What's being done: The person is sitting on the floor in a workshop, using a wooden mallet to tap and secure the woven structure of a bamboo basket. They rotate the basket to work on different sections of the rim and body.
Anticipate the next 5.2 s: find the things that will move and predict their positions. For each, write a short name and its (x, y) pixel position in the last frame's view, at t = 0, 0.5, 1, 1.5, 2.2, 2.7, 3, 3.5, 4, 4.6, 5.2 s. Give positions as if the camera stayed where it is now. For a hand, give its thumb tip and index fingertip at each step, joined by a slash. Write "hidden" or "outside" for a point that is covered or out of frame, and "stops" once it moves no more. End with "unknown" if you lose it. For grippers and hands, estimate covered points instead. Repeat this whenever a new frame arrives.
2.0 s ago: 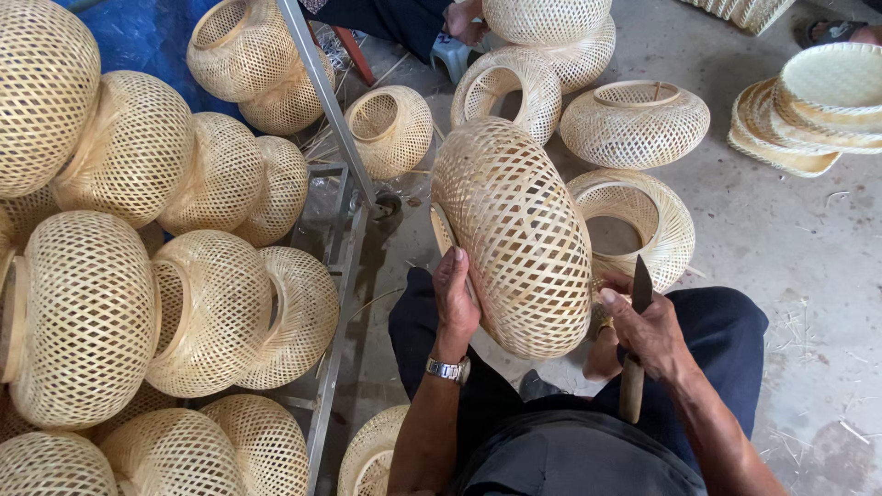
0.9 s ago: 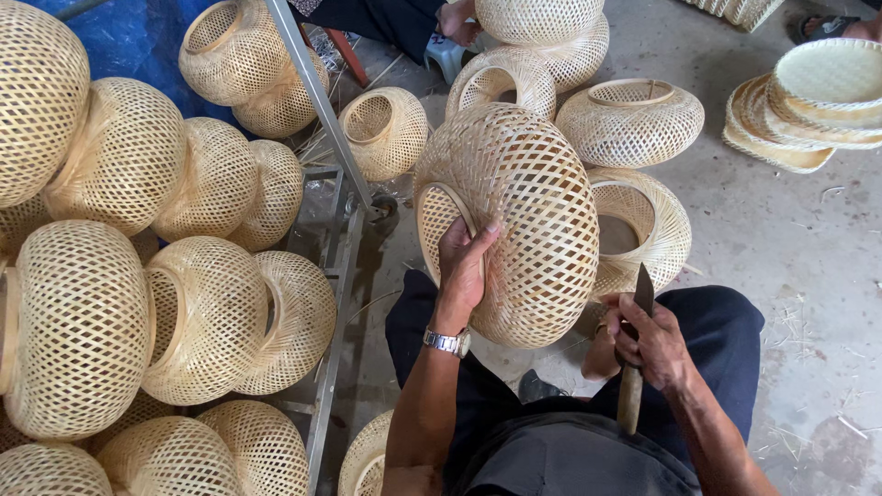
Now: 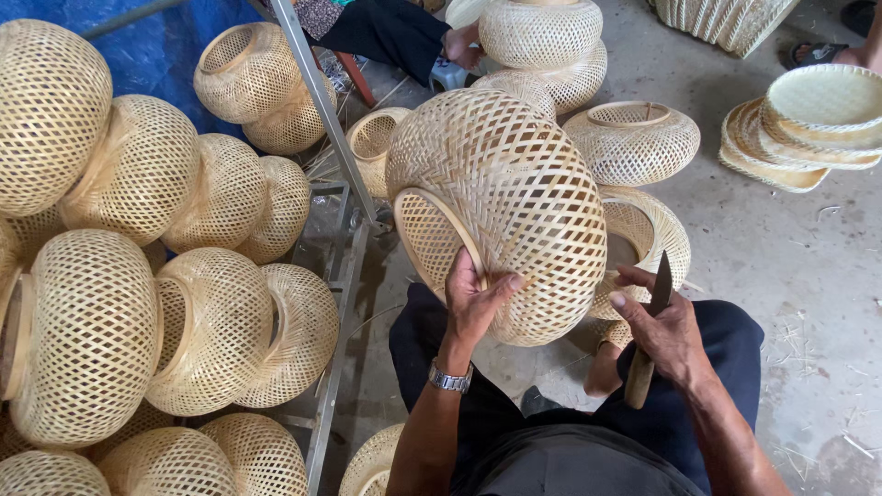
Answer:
round woven bamboo basket: (499, 216) (496, 241) (513, 262) (524, 260) (526, 245) (497, 231) (484, 226) (482, 224) (480, 229) (488, 233) (490, 239)
knife with wooden handle: (650, 331) (672, 302) (648, 303) (637, 304) (638, 328) (644, 319) (629, 346) (620, 348) (626, 338) (625, 353) (628, 345)
left hand: (518, 278)/(501, 240) (508, 301)/(495, 262) (494, 319)/(495, 271) (490, 314)/(494, 270) (455, 262)/(483, 261) (476, 272)/(469, 246) (468, 276)/(459, 250) (467, 282)/(458, 253) (463, 284)/(456, 255) (451, 285)/(456, 259) (456, 285)/(458, 256)
right hand: (614, 299)/(619, 276) (620, 283)/(616, 255) (605, 310)/(579, 271) (608, 339)/(573, 278) (601, 318)/(607, 256) (625, 299)/(616, 271) (587, 326)/(595, 277) (579, 326)/(585, 262) (591, 311)/(594, 264) (576, 330)/(587, 259) (578, 328)/(573, 277)

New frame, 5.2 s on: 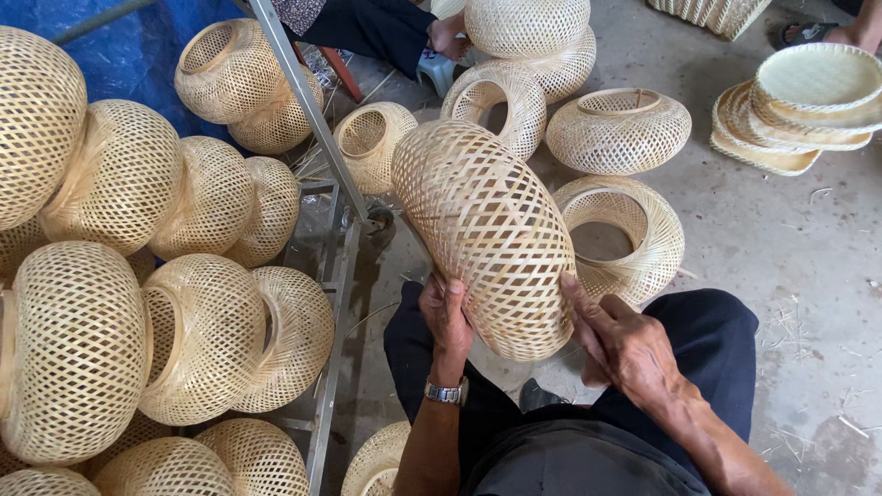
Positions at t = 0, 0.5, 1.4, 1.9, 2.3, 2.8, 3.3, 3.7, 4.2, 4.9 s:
round woven bamboo basket: (484, 238) (484, 242) (470, 227) (458, 222) (482, 246) (505, 259) (495, 249) (482, 242) (478, 247) (502, 252)
knife with wooden handle: (627, 344) (634, 341) (656, 335) (677, 331) (635, 339) (675, 330) (645, 358) (621, 356) (622, 354) (649, 354)
left hand: (451, 287)/(452, 257) (453, 279)/(454, 252) (465, 285)/(451, 256) (476, 285)/(456, 257) (459, 280)/(455, 256) (462, 269)/(471, 253) (463, 270)/(466, 250) (470, 269)/(464, 248) (475, 267)/(469, 258) (464, 272)/(473, 256)
right hand: (576, 328)/(570, 276) (590, 323)/(590, 259) (590, 315)/(588, 239) (584, 311)/(579, 236) (584, 315)/(569, 273) (640, 295)/(643, 254) (595, 335)/(597, 274) (570, 337)/(576, 270) (566, 337)/(551, 289) (610, 330)/(614, 275)

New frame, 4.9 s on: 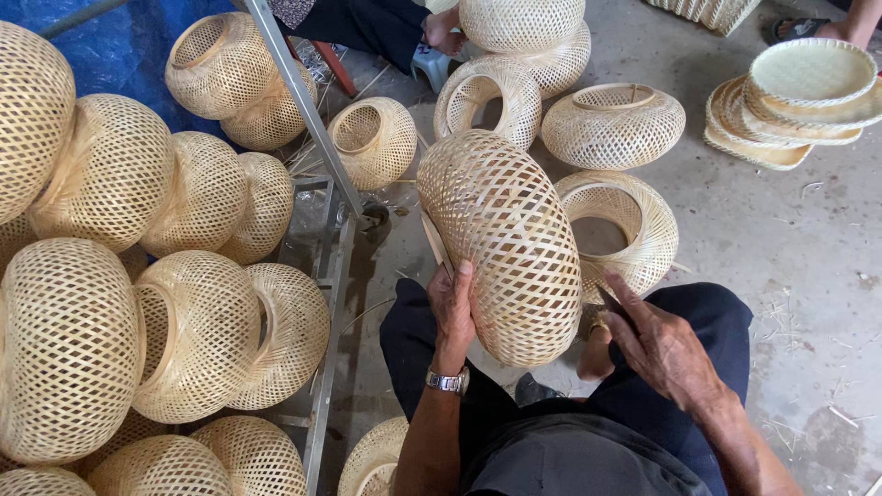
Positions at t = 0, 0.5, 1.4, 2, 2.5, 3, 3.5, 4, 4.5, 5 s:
round woven bamboo basket: (500, 247) (497, 246) (504, 251) (513, 265) (505, 255) (499, 251) (496, 249) (496, 257) stops
knife with wooden handle: (648, 347) (646, 348) (646, 344) (666, 323) (646, 343) (655, 343) (662, 346) (648, 345) (645, 339) (653, 337)
left hand: (462, 268)/(470, 251) (465, 267)/(468, 248) (469, 265)/(476, 249) (470, 263)/(478, 252) (474, 261)/(477, 246) stops
right hand: (609, 324)/(612, 269) (579, 324)/(561, 267) (583, 330)/(574, 263) (627, 286)/(628, 247) (591, 327)/(590, 265) (583, 322)/(572, 257) (586, 324)/(583, 252) (596, 322)/(570, 274) (589, 320)/(586, 262) (591, 320)/(566, 270)

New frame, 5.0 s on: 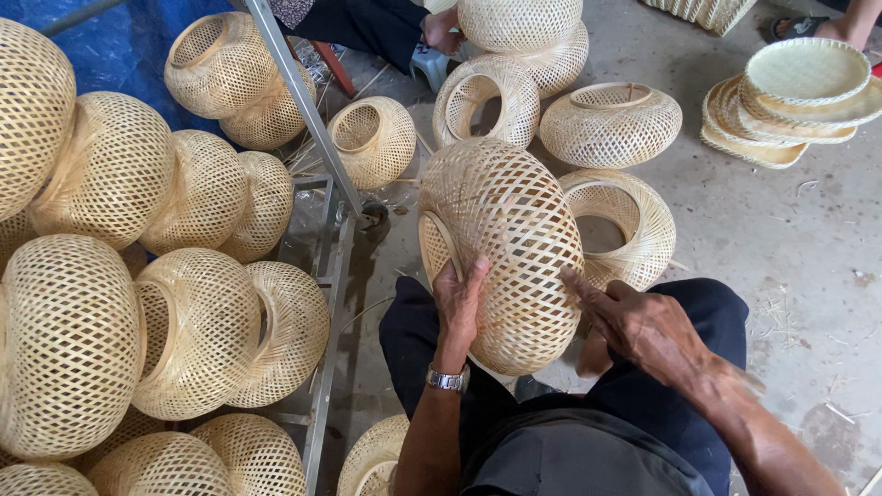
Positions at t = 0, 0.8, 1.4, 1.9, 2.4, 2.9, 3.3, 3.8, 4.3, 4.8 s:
round woven bamboo basket: (500, 254) (496, 250) (485, 250) (484, 252) (488, 253) (494, 255) (506, 260) (514, 261) (512, 258) (520, 266)
knife with wooden handle: (653, 333) (636, 343) (624, 358) (607, 357) (615, 326) (613, 325) (638, 337) (611, 325) (607, 327) (633, 323)
left hand: (482, 260)/(479, 248) (486, 267)/(478, 245) (488, 265)/(476, 248) (487, 265)/(478, 255) (494, 272)/(480, 254) (499, 279)/(489, 260) (478, 277)/(476, 254) (481, 278)/(486, 260) (477, 275)/(483, 257) (469, 260)/(482, 250)
right hand: (591, 317)/(566, 266) (581, 324)/(582, 262) (564, 336)/(545, 292) (555, 340)/(539, 294) (571, 310)/(577, 279) (570, 312)/(570, 284) (597, 294)/(596, 267) (563, 321)/(570, 284) (563, 326)/(558, 292) (585, 325)/(580, 291)

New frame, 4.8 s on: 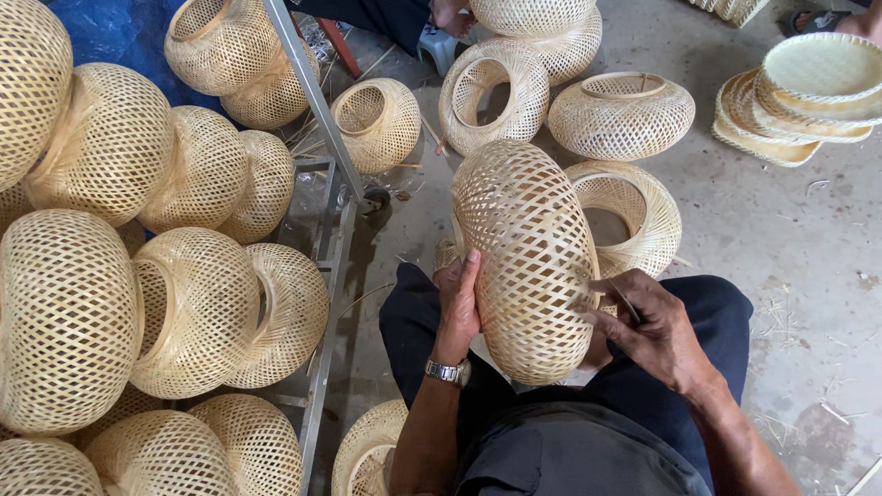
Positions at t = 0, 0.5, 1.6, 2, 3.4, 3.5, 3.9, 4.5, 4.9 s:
round woven bamboo basket: (525, 260) (533, 269) (493, 242) (478, 232) (497, 239) (496, 240) (503, 260) (508, 268) (516, 263)
knife with wooden handle: (639, 322) (606, 310) (617, 353) (602, 363) (643, 370) (641, 366) (587, 321) (581, 310) (579, 298)
left hand: (474, 253)/(487, 243) (478, 254)/(493, 254) (452, 244)/(461, 233) (453, 255)/(455, 239) (455, 264)/(464, 244) (457, 263)/(464, 245) (458, 268)/(475, 261) (460, 265)/(481, 263) (465, 256)/(486, 253)
right hand: (590, 323)/(586, 288) (560, 338)/(552, 288) (583, 321)/(584, 276) (564, 325)/(577, 268) (620, 309)/(605, 304) (614, 310)/(602, 302) (545, 312)/(546, 284) (540, 306)/(539, 281) (539, 316)/(527, 274)

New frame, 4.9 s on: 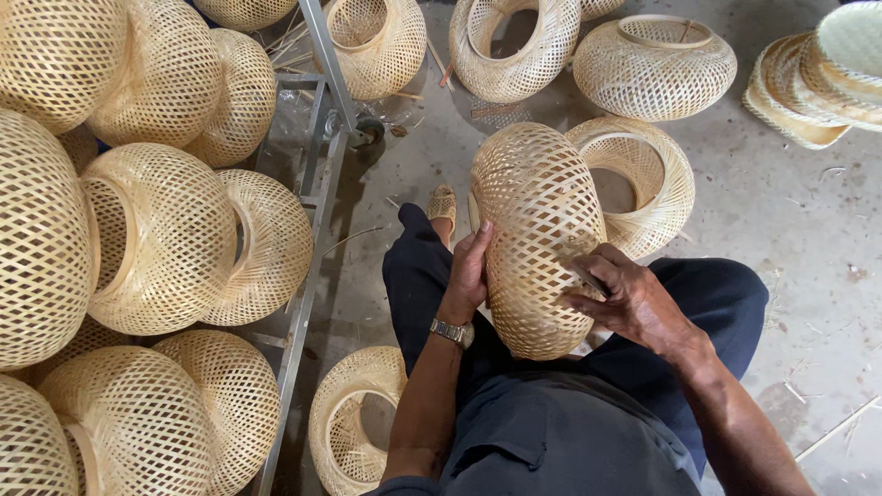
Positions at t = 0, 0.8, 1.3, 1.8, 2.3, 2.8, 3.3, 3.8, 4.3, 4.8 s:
round woven bamboo basket: (537, 240) (539, 230) (550, 230) (566, 241) (563, 236) (558, 226) (546, 218) (528, 205) (515, 195) (511, 199)
knife with wooden handle: (616, 295) (655, 329) (667, 317) (676, 297) (693, 318) (667, 319) (688, 338) (661, 359) (663, 346) (655, 353)
left hand: (483, 225)/(505, 223) (490, 229)/(508, 218) (505, 232)/(514, 219) (523, 233)/(531, 231) (518, 244)/(525, 239) (516, 249)/(519, 230) (506, 250)/(512, 226) (513, 257)/(499, 220) (521, 270)/(502, 231) (528, 271)/(508, 236)
right hand: (566, 308)/(560, 260) (617, 297)/(625, 272) (622, 300)/(618, 269) (626, 304)/(614, 274) (637, 317)/(627, 294) (604, 316)/(608, 283) (696, 294)/(659, 262) (673, 301)/(636, 283) (619, 316)/(642, 253) (609, 321)/(613, 266)

